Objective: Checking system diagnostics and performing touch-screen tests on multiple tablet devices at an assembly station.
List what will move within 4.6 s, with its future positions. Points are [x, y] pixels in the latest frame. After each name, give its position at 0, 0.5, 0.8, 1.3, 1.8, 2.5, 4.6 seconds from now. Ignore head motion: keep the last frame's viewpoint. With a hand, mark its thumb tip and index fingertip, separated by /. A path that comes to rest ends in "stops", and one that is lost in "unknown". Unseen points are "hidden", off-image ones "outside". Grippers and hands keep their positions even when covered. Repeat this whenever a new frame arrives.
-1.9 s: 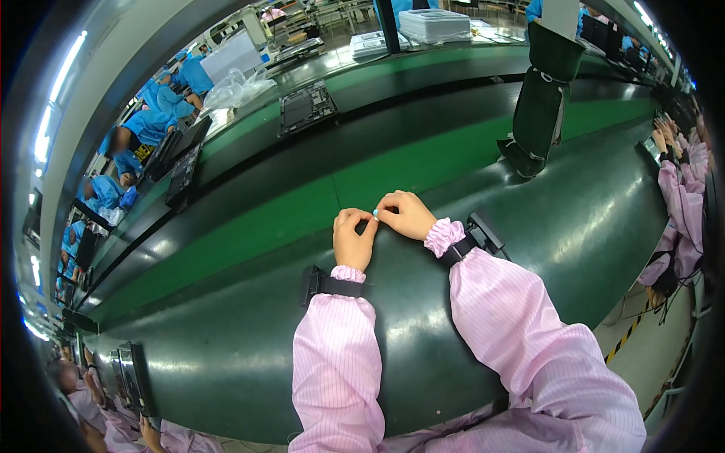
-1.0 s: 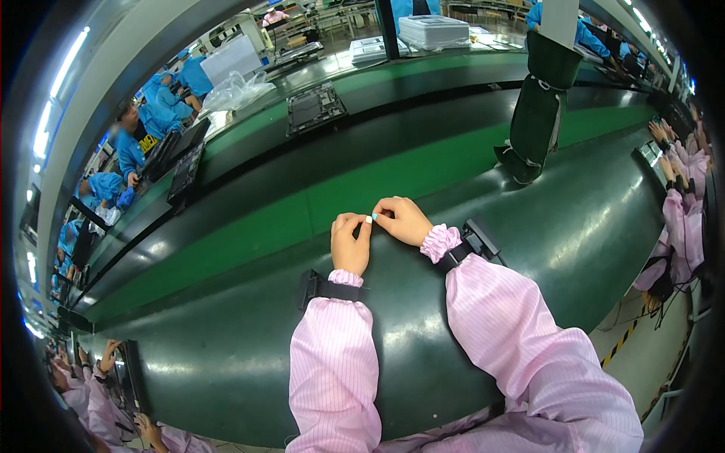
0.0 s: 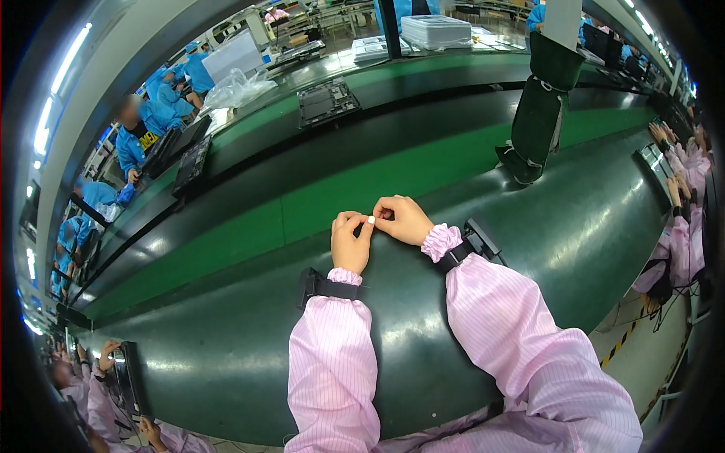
left hand: [370, 220]/[365, 221] [365, 223]/[362, 223] [363, 222]/[360, 222] [360, 221]/[357, 219] [358, 221]/[356, 218] [356, 225]/[353, 221] [341, 231]/[339, 229]
right hand: [374, 220]/[379, 217] [370, 222]/[376, 220] [369, 222]/[374, 219] [364, 222]/[366, 219] [362, 222]/[365, 219] [360, 224]/[357, 220] [346, 234]/[347, 229]

